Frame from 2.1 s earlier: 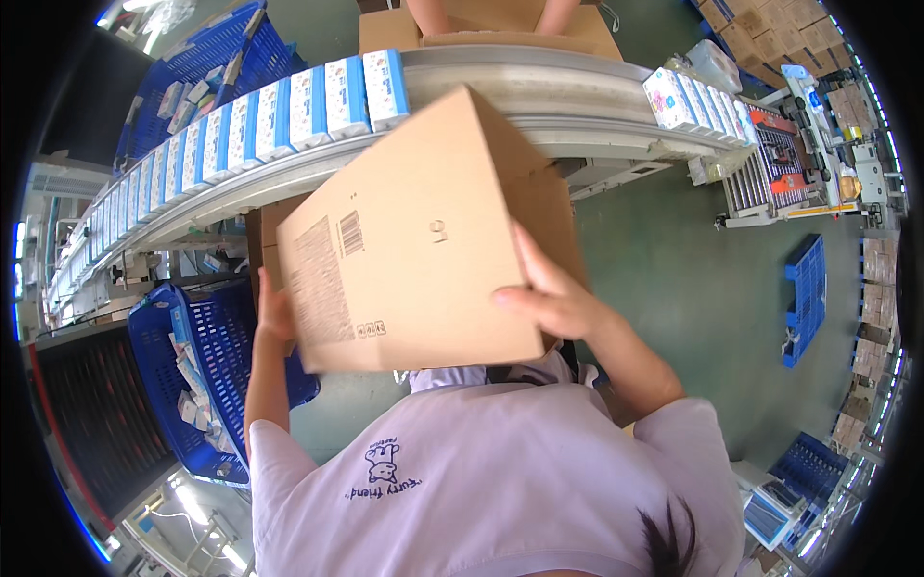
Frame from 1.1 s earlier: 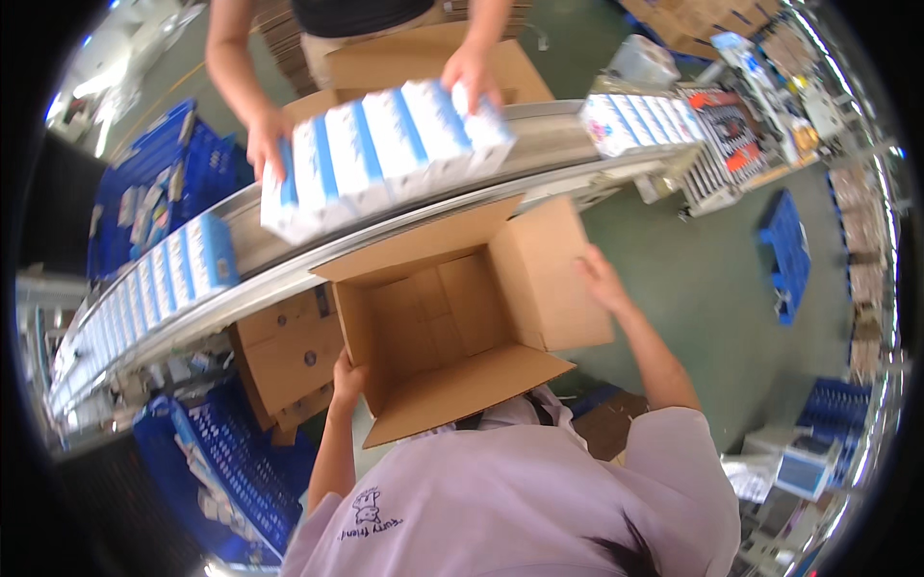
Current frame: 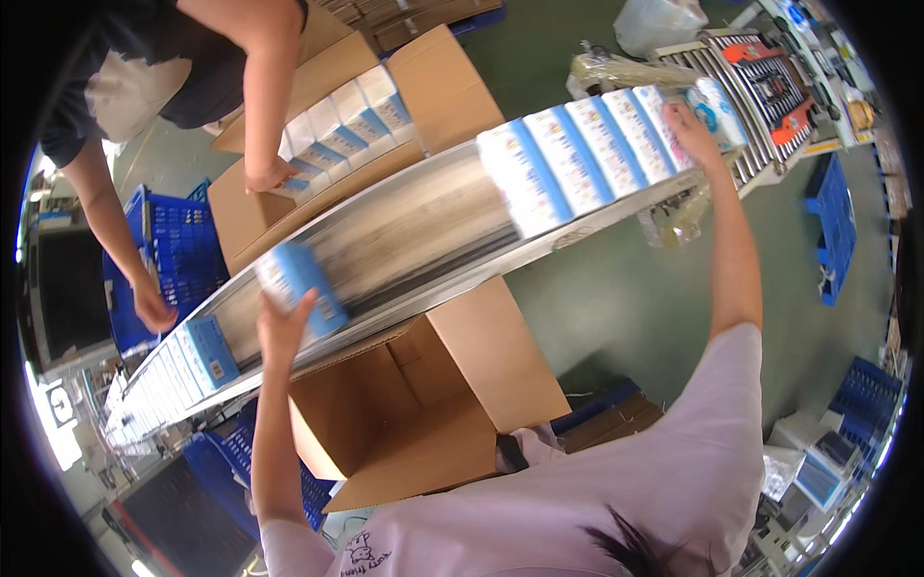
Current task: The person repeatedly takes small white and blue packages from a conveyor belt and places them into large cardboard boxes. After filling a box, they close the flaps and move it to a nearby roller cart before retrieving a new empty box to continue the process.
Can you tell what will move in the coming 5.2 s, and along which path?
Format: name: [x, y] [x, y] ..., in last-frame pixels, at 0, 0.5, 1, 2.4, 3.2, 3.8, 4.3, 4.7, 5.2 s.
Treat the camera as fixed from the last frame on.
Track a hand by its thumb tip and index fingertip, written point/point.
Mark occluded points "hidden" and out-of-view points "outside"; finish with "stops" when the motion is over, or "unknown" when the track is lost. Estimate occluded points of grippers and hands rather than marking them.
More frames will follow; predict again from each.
brown cardboard box: [411, 397] [411, 397] [411, 397] [411, 397] [411, 397] [395, 380] [391, 391] [395, 407] [395, 407]
row of white and blue tissue packs: [592, 156] [434, 215] [394, 347] [456, 384] [425, 407] [410, 416] stops
row of white and blue tissue packs: hidden hidden hidden hidden hidden [169, 407] [169, 407] [169, 407] [194, 360]
left hand: [306, 296]/[274, 292] [368, 250]/[343, 243] [308, 421]/[264, 377] [432, 417]/[425, 378] [388, 476]/[384, 440] [373, 480]/[362, 461] [374, 483]/[359, 461] [348, 484]/[341, 456] [165, 372]/[159, 387]
right hand: [663, 106]/[665, 107] [509, 178]/[542, 141] [544, 338]/[635, 224] [469, 423]/[458, 383] [439, 420]/[439, 399] [420, 432]/[418, 410] [422, 440]/[425, 420] [366, 417]/[350, 401] [347, 285]/[351, 275]

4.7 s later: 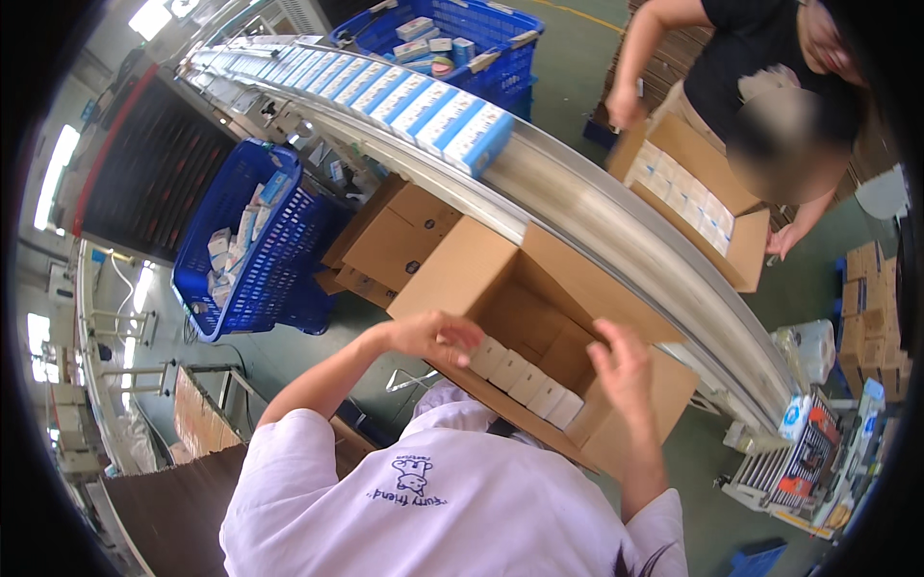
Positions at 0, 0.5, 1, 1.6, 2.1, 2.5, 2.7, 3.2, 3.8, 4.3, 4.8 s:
row of white and blue tissue packs: [426, 113] [440, 129] [571, 202] [595, 279] [530, 354] [525, 354] [535, 341] stops
row of white and blue tissue packs: hidden hidden [365, 96] [365, 96] [365, 96] [365, 96] [365, 96] [517, 179] [596, 277] [549, 333] [554, 329]
left hand: [464, 361]/[478, 337] [402, 94]/[368, 89] [517, 168]/[488, 141] [539, 269]/[508, 203] [518, 347]/[511, 316] [508, 362]/[524, 334] [488, 272]/[499, 263] [473, 124]/[445, 117] [543, 264]/[512, 189] [508, 339]/[532, 282] [537, 324]/[516, 293]
right hand: [596, 348]/[601, 328] [652, 278]/[655, 277] [643, 240]/[659, 247] [659, 369]/[719, 368] [549, 374]/[580, 372] [544, 377]/[560, 342] [565, 345]/[568, 315] [631, 251]/[644, 239] [675, 362]/[737, 360] [570, 366]/[613, 334] [574, 357]/[599, 360]

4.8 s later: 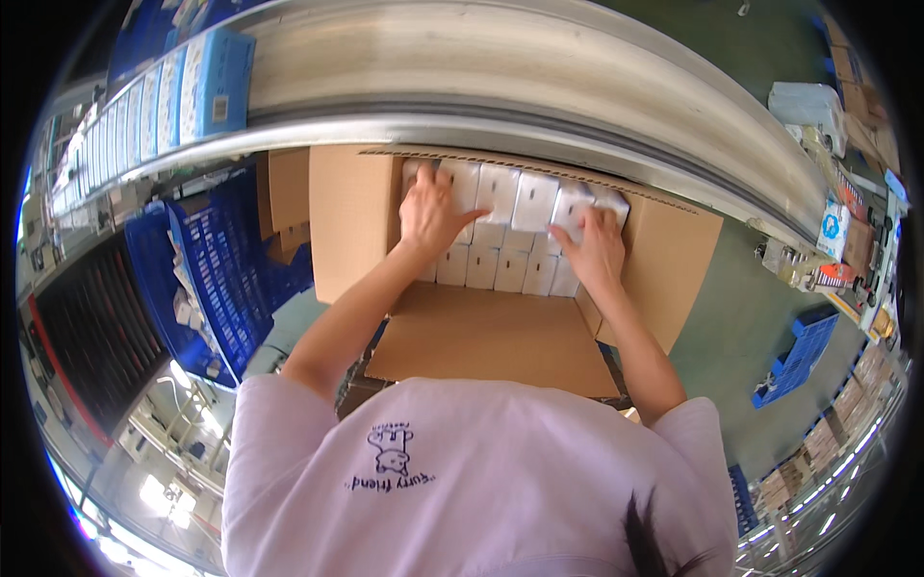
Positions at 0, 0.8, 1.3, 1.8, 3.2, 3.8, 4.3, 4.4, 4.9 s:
row of white and blue tissue packs: [513, 199] [489, 189] stops
row of white and blue tissue packs: [173, 104] [224, 84] [437, 47] [517, 190] [555, 357] stops
white and blue tissue pack: hidden hidden [117, 140] [117, 140] [275, 43] [791, 214] [834, 440] [841, 470] hidden
left hand: [489, 203]/[444, 178] [164, 90]/[135, 119] [329, 65]/[295, 51] [414, 224]/[306, 116] [340, 24]/[303, 10] [646, 208]/[657, 57] [580, 341]/[621, 84] [557, 345]/[633, 81] [473, 298]/[499, 75]
right hand: [552, 224]/[585, 211] [595, 65]/[595, 66] [569, 65]/[613, 35] [704, 260]/[795, 233] [583, 105]/[580, 99] [689, 177]/[731, 78] [670, 327]/[753, 274] [682, 335]/[761, 294] [665, 382]/[716, 372]

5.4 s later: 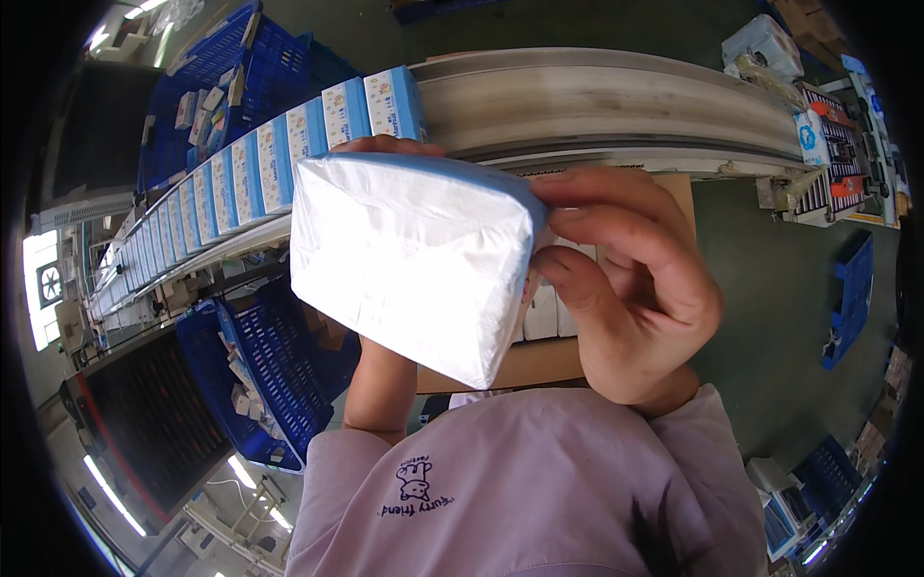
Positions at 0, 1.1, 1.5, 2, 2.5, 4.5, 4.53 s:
white and blue tissue pack: [419, 260] [380, 269] [620, 46] [622, 86] [674, 274] hidden hidden
row of white and blue tissue packs: [325, 137] [325, 137] [325, 137] [487, 107] [488, 287] hidden hidden
row of white and blue tissue packs: hidden hidden [194, 211] [194, 211] [194, 211] [508, 257] [507, 253]
left hand: [376, 231]/[365, 144] [369, 243]/[376, 166] [402, 182]/[371, 112] [424, 122]/[349, 121] [415, 330]/[328, 276] [486, 304]/[455, 225] [483, 307]/[467, 225]
right hand: [545, 266]/[557, 216] [506, 308]/[521, 259] [604, 107]/[698, 41] [596, 86]/[643, 71] [625, 308]/[721, 246] [569, 304]/[563, 228] [568, 308]/[552, 233]

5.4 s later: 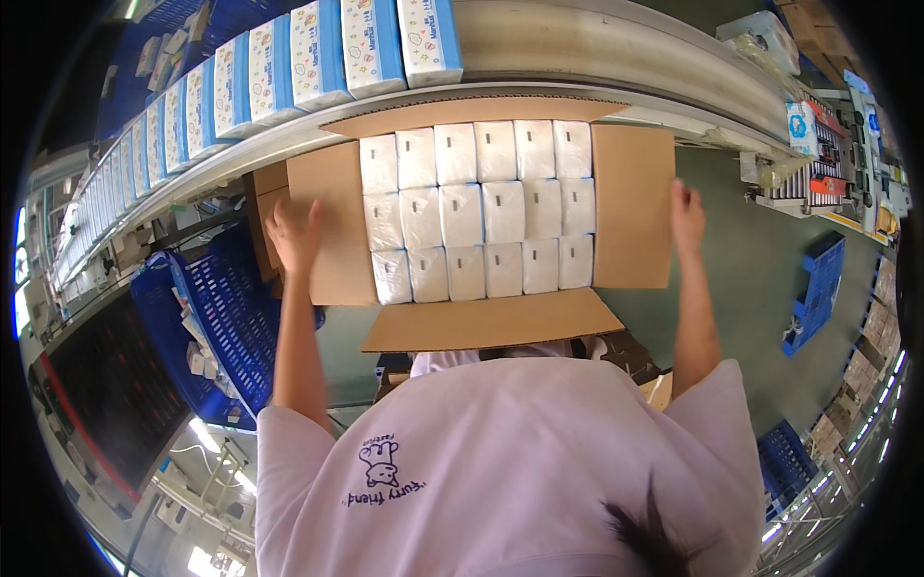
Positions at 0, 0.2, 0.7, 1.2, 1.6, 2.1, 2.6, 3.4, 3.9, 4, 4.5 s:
brown cardboard box: [479, 224] [473, 223] [455, 212] [432, 235] [515, 244] [669, 340] [756, 300] [840, 162] [851, 156] [849, 154] [837, 150]
left hand: [308, 200]/[293, 201] [340, 201]/[342, 184] [406, 175]/[402, 122] [386, 257]/[390, 238] [384, 202]/[402, 204] [676, 279]/[654, 270] [779, 239]/[753, 228] [822, 148]/[805, 142] [831, 143]/[826, 124] [828, 141]/[819, 128] [756, 224]/[745, 223]
right hand: [670, 178]/[669, 186] [578, 217]/[581, 225] [508, 213]/[513, 170] [548, 200]/[571, 207] [643, 214]/[627, 217] [701, 355]/[684, 343] [748, 353]/[733, 346] [845, 148]/[839, 155] [840, 148]/[847, 142] [838, 146]/[845, 138] [818, 148]/[822, 140]

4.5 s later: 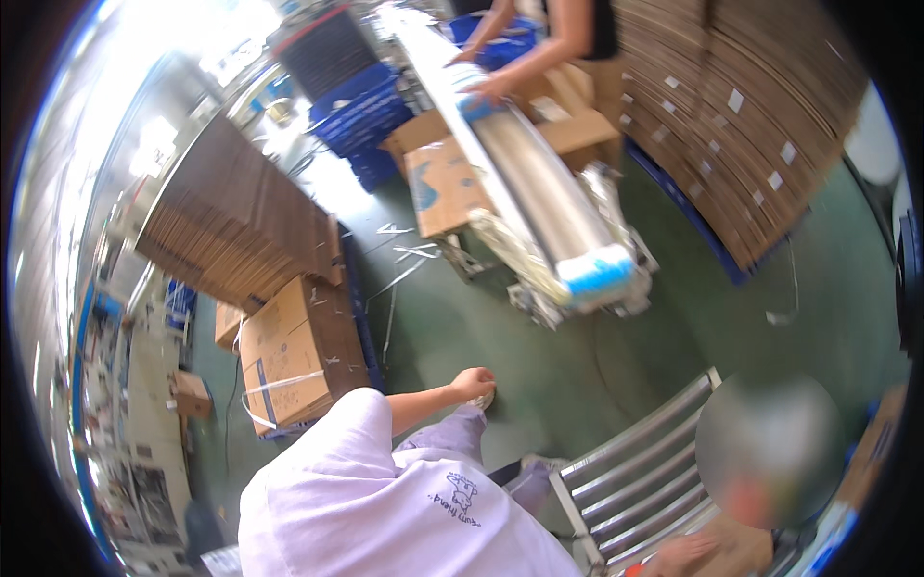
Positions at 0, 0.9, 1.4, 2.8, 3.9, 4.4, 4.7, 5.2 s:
brown cardboard box: hidden [175, 175] [222, 124] [401, 114] [403, 129] [407, 121] [414, 125] [424, 144]
left hand: [495, 389]/[492, 382] [189, 185]/[174, 183] [258, 122]/[250, 122] [391, 89]/[394, 73] [415, 113]/[424, 105] [405, 90]/[415, 105] [418, 111]/[431, 130] [425, 120]/[430, 124]
right hand: [693, 534]/[709, 531] [529, 323]/[535, 324] [360, 147]/[369, 124] [417, 130]/[431, 141] [420, 136]/[436, 135] [404, 144]/[425, 152] [390, 121]/[407, 122] [423, 176]/[434, 175]

